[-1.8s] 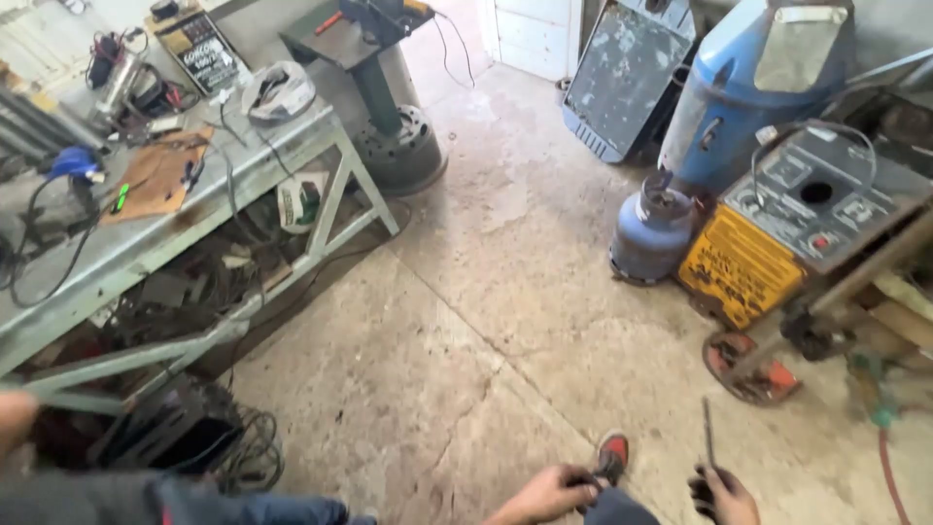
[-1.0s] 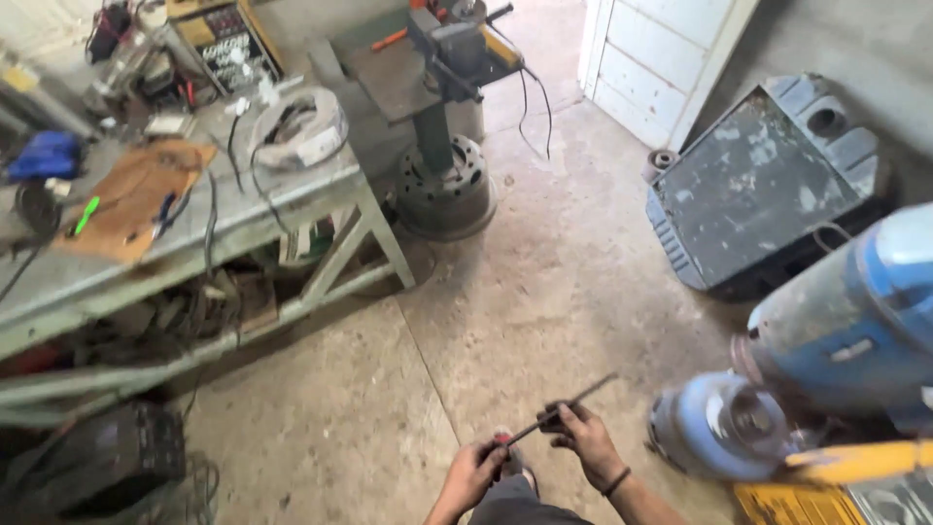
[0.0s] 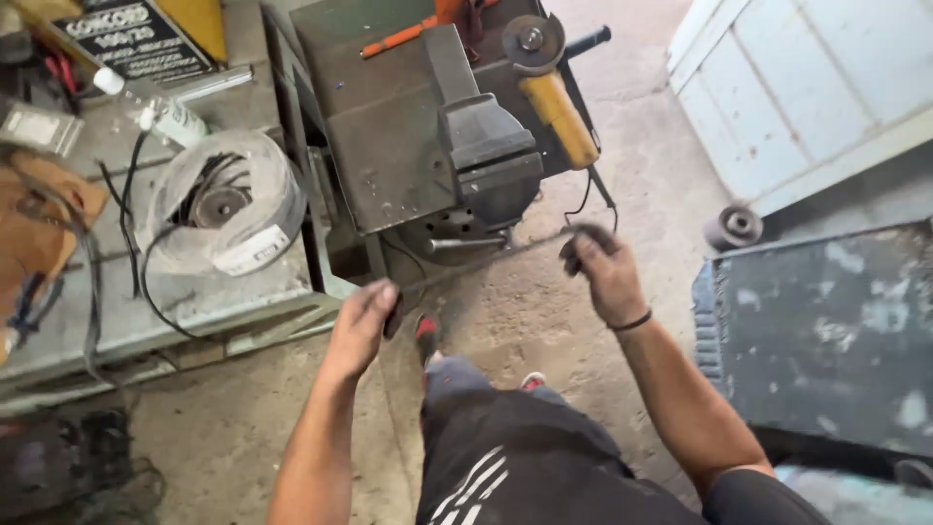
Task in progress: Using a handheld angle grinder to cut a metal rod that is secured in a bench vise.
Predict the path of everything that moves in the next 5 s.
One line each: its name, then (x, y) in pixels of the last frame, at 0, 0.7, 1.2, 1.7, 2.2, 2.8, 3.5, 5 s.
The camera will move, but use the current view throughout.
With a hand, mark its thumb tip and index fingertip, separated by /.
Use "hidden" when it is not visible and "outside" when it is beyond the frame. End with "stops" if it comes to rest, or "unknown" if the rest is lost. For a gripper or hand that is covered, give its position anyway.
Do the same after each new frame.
thin metal rod: (484, 262) (478, 175) (487, 172) (486, 167) (484, 166) (492, 167) (489, 165) (487, 175)
steel vise handle: (469, 242) (466, 234) (467, 216) (557, 196) (494, 256) (450, 227) (531, 179) (554, 192)
left hand: (393, 286)/(399, 320) (405, 173)/(413, 202) (411, 184)/(416, 202) (413, 182)/(403, 201) (415, 179)/(413, 201) (418, 182)/(416, 201) (416, 177)/(412, 200) (556, 281)/(550, 280)
right hand: (579, 237)/(569, 231) (435, 258)/(446, 231) (440, 239)/(450, 226) (585, 195)/(619, 180) (471, 263)/(474, 265) (416, 258)/(419, 249) (544, 221)/(544, 203) (579, 211)/(588, 207)

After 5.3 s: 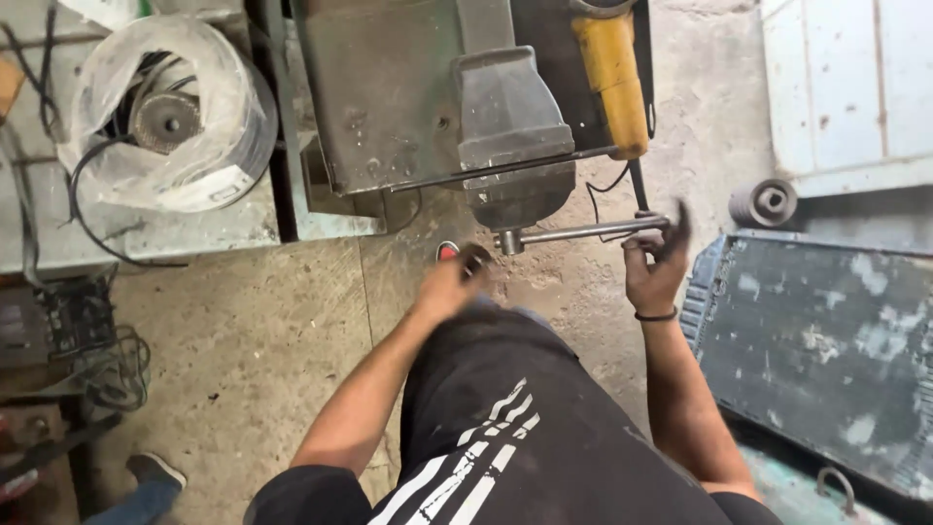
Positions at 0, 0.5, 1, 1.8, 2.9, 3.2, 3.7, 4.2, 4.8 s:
steel vise handle: (580, 232) (565, 225) (552, 219) (451, 245) (464, 240) stops
yellow angle grinder: (612, 61) (612, 61) (612, 61) (612, 61) (636, 16) outside outside (853, 57) (819, 119)
left hand: (487, 268)/(488, 254) (485, 239)/(489, 247) (478, 241)/(486, 240) (407, 240)/(405, 246) (585, 240)/(573, 237) (697, 184)/(671, 184) (909, 73)/(871, 59) (907, 128)/(838, 113) (864, 194)/(787, 157)
right hand: (636, 240)/(680, 204) (624, 234)/(651, 198) (609, 214)/(622, 200) (681, 188)/(671, 188) (661, 35)/(617, 78) outside/(690, 44) outside (839, 85)/(794, 12) (832, 122)/(813, 35)

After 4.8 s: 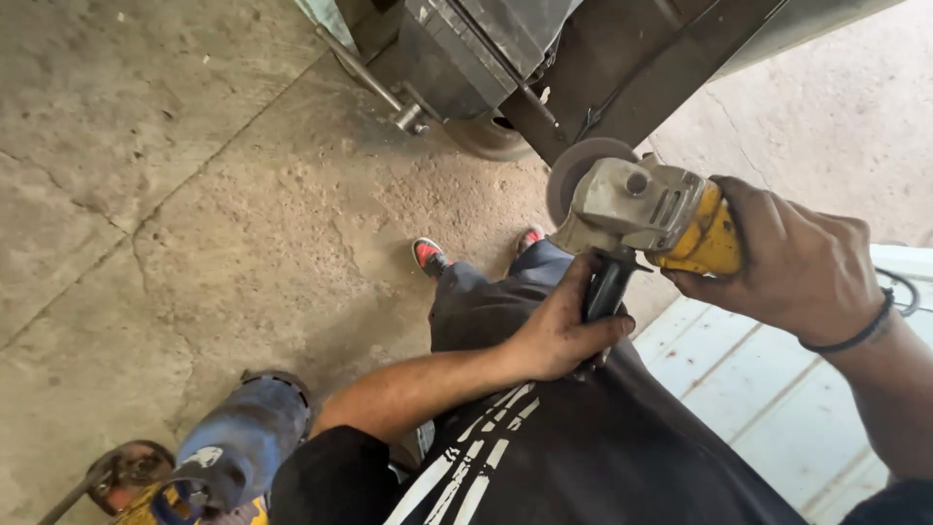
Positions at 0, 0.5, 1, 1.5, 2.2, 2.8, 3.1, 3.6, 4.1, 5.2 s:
yellow angle grinder: (663, 216) (636, 180) (628, 170) (621, 167) (615, 160) (611, 155) (606, 153) (602, 147) (596, 143) (596, 137)
left hand: (627, 320)/(619, 254) (621, 281)/(615, 235) (615, 270)/(612, 217) (609, 268)/(605, 207) (608, 263)/(603, 201) (604, 259)/(603, 206) (601, 257)/(601, 208) (600, 252)/(599, 200) (597, 248)/(595, 212) (598, 245)/(597, 206)
right hand: (668, 265)/(725, 185) (660, 232)/(702, 145) (659, 228)/(698, 136) (654, 225)/(692, 133) (645, 220)/(687, 128) (644, 222)/(685, 123) (640, 217)/(681, 122) (638, 216)/(679, 116) (637, 212)/(674, 112) (636, 208)/(676, 108)

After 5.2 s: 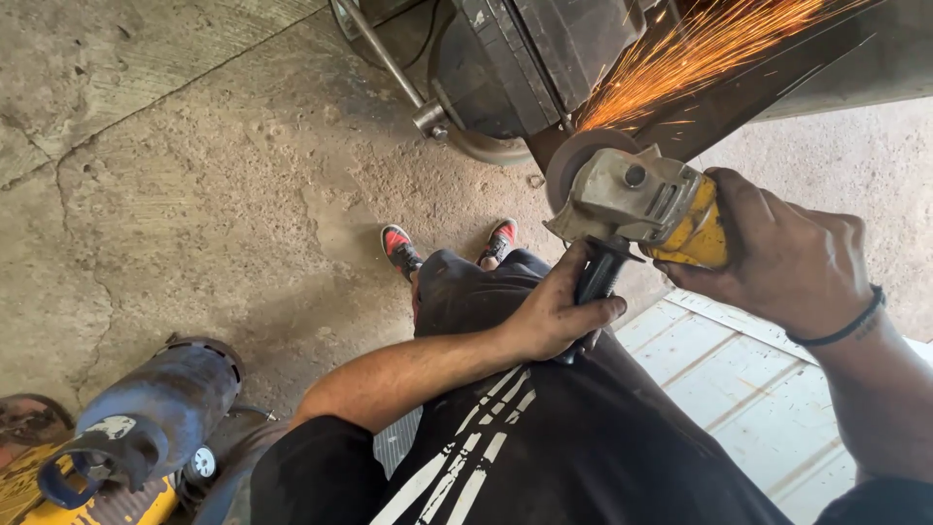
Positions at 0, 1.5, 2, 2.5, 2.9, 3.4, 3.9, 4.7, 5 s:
yellow angle grinder: (659, 206) (658, 205) (659, 204) (657, 206) (653, 209) (648, 215) (633, 258) (574, 233) (567, 229)
left hand: (620, 302)/(621, 260) (619, 302)/(617, 259) (620, 301)/(619, 254) (613, 301)/(616, 255) (610, 307)/(613, 245) (605, 309)/(608, 245) (560, 326)/(568, 267) (477, 231)/(518, 216) (472, 222)/(511, 208)
right hand: (656, 267)/(717, 179) (655, 265)/(715, 176) (656, 260)/(716, 175) (652, 264)/(711, 178) (651, 265)/(707, 179) (649, 264)/(707, 183) (608, 308)/(686, 249) (528, 259)/(626, 263) (517, 255)/(619, 264)

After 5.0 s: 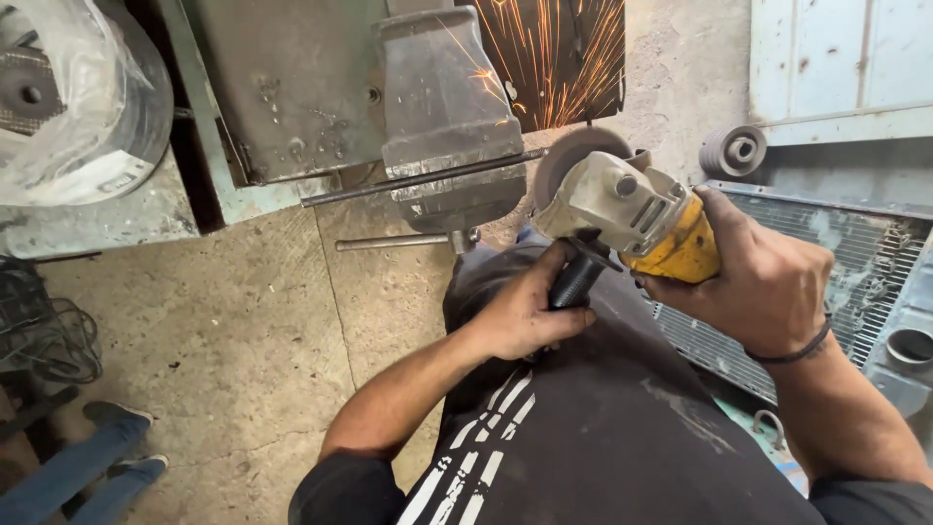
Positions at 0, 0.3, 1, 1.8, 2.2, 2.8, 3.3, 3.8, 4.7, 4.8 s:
yellow angle grinder: (643, 223) (644, 223) (637, 219) (638, 217) (637, 215) (640, 208) (649, 203) (653, 201) (650, 217) (643, 220)
left hand: (593, 318)/(591, 255) (593, 320)/(594, 246) (588, 316)/(588, 261) (595, 316)/(596, 262) (595, 315)/(595, 262) (602, 314)/(600, 250) (618, 312)/(612, 258) (626, 309)/(616, 251) (608, 323)/(608, 259) (597, 320)/(601, 261)
right hand: (638, 280)/(710, 189) (641, 285)/(712, 192) (633, 282)/(700, 188) (636, 275)/(703, 183) (638, 281)/(701, 180) (642, 278)/(703, 171) (656, 263)/(710, 162) (660, 264)/(715, 155) (651, 284)/(714, 178) (639, 277)/(706, 186)

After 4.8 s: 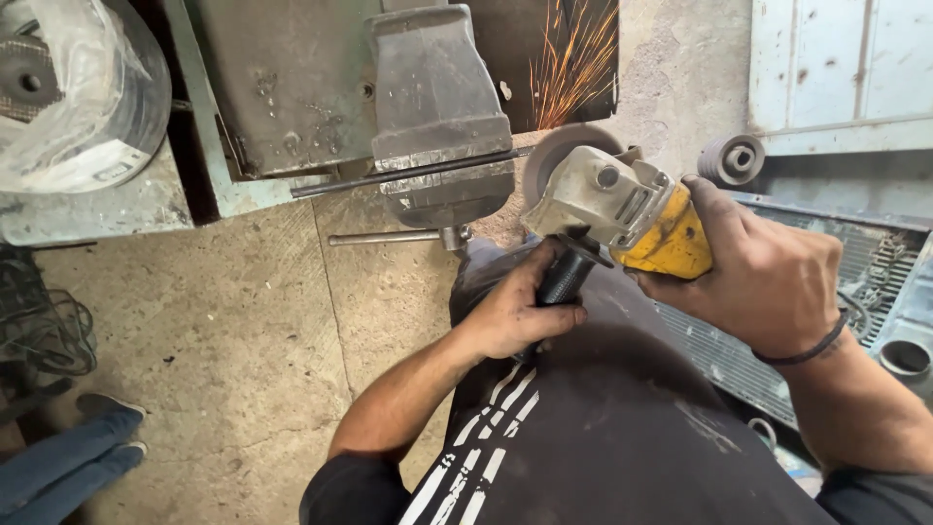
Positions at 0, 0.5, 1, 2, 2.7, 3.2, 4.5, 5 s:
yellow angle grinder: (631, 214) (620, 210) (623, 208) (704, 62) (662, 41) (646, 44) (650, 69) (649, 77)
left hand: (583, 313)/(589, 255) (561, 303)/(570, 253) (560, 302)/(567, 253) (702, 200)/(666, 136) (795, 115)/(718, 108) (777, 112)/(698, 100) (765, 158)/(673, 123) (756, 179)/(677, 133)
right hand: (626, 272)/(693, 181) (611, 274)/(686, 180) (613, 270)/(685, 180) (753, 122)/(745, 8) (736, 17)/outside (730, 18)/outside (742, 56)/outside (740, 67)/outside

